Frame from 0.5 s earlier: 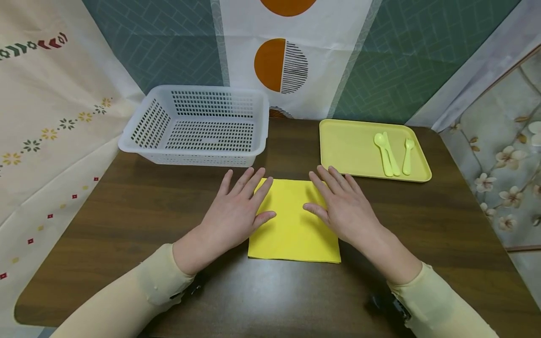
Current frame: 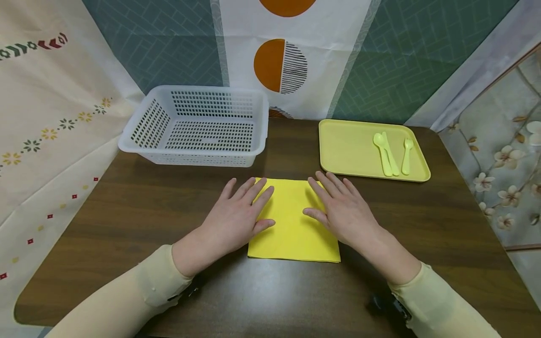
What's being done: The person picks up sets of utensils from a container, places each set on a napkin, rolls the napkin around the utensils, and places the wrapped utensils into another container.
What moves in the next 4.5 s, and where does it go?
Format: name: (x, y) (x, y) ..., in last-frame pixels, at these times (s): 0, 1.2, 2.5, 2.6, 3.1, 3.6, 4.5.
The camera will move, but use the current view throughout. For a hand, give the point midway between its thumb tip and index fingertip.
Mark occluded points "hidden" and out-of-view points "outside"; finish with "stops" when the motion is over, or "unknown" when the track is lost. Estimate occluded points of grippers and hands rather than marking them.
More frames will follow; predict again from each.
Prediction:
left hand: (269, 208) (273, 229) (271, 228) (271, 228) (268, 224) (269, 219) (269, 228)

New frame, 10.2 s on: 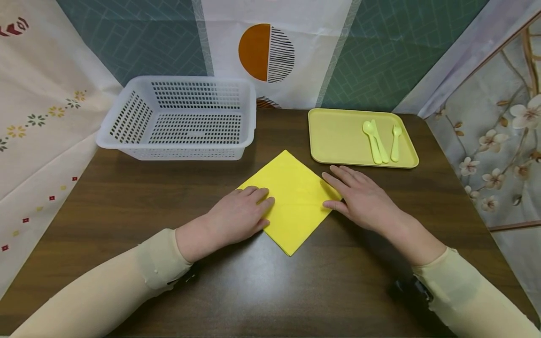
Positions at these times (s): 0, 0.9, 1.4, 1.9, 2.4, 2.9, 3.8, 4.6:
right hand: (323, 189) (337, 173) (351, 154) (359, 143) (366, 143) (374, 145) (373, 147) (373, 151)

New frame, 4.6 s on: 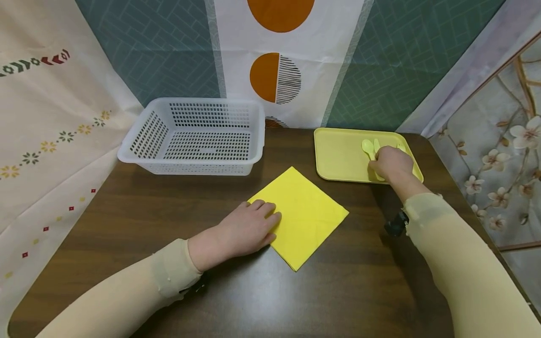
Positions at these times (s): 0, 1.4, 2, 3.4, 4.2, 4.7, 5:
pale yellow plastic spoon: (374, 160) (360, 154) (340, 162) (296, 192) stops
right hand: (377, 166) (357, 160) (337, 166) (293, 198) stops

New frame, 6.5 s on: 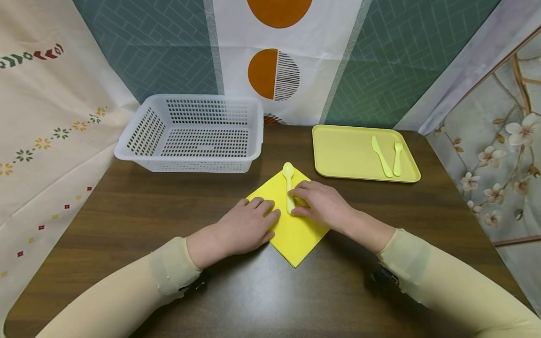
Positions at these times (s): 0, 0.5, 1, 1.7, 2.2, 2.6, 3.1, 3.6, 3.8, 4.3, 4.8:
right hand: (289, 205) (286, 208) (286, 209) (286, 208) (286, 208) (287, 207) (298, 200) (322, 179) (328, 175) (349, 166) (366, 160)

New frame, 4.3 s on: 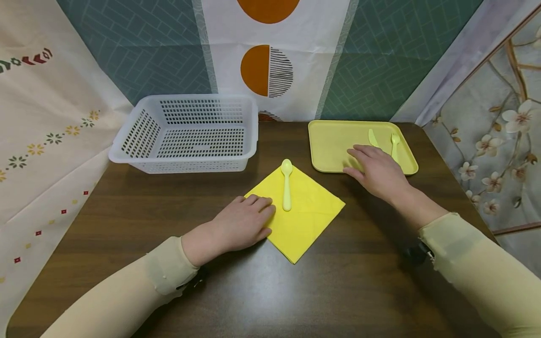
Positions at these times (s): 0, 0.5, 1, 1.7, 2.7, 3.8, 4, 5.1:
right hand: (345, 161) (362, 154) (369, 150) (379, 149) (380, 156) stops

